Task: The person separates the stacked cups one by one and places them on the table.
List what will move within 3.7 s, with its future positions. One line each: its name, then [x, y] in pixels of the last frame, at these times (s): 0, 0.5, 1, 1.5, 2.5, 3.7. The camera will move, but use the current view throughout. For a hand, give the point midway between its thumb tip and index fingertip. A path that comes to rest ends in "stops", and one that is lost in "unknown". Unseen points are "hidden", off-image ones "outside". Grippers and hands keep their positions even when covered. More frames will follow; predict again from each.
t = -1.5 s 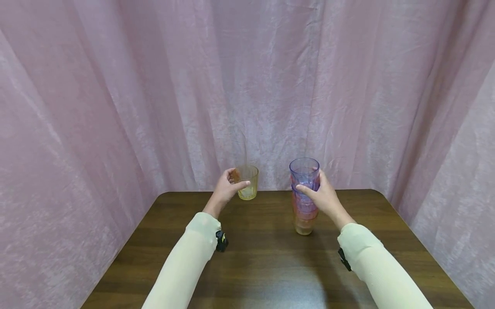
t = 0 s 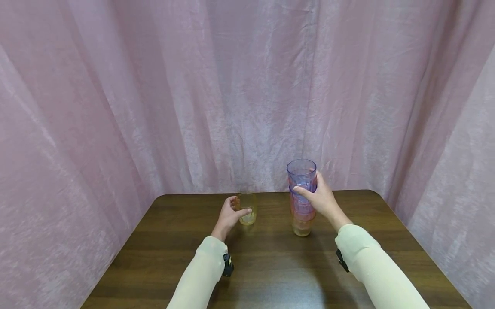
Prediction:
left hand: [241, 202] [242, 205] [243, 209] [243, 209] [240, 187] [279, 169]

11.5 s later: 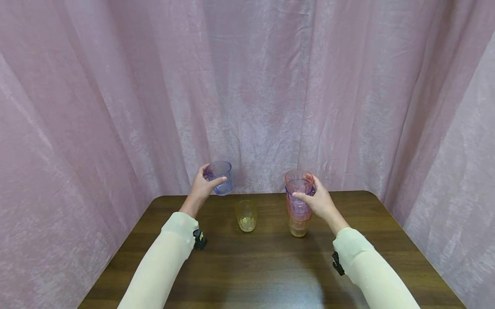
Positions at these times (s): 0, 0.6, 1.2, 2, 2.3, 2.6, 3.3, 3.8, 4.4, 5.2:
blue translucent cup: [220, 178] [213, 193] [215, 209] [218, 217] stops
left hand: [215, 170] [208, 186] [211, 201] [213, 210] [214, 212] [214, 212] [213, 207] [212, 184] [236, 169] [276, 176]

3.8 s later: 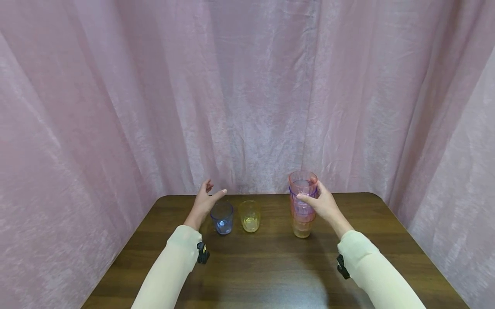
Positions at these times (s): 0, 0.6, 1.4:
left hand: [216, 184] [240, 170] [280, 176]

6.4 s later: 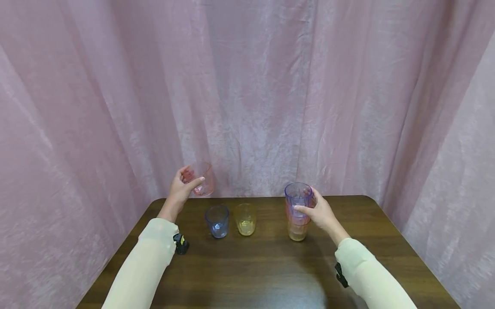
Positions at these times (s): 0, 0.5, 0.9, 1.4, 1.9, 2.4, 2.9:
pink translucent cup: [200, 179] [191, 190] [187, 200] [185, 211] [185, 218] [187, 222] [187, 224]
left hand: [194, 171] [184, 183] [179, 191] [179, 203] [179, 211] [181, 216] [182, 219]

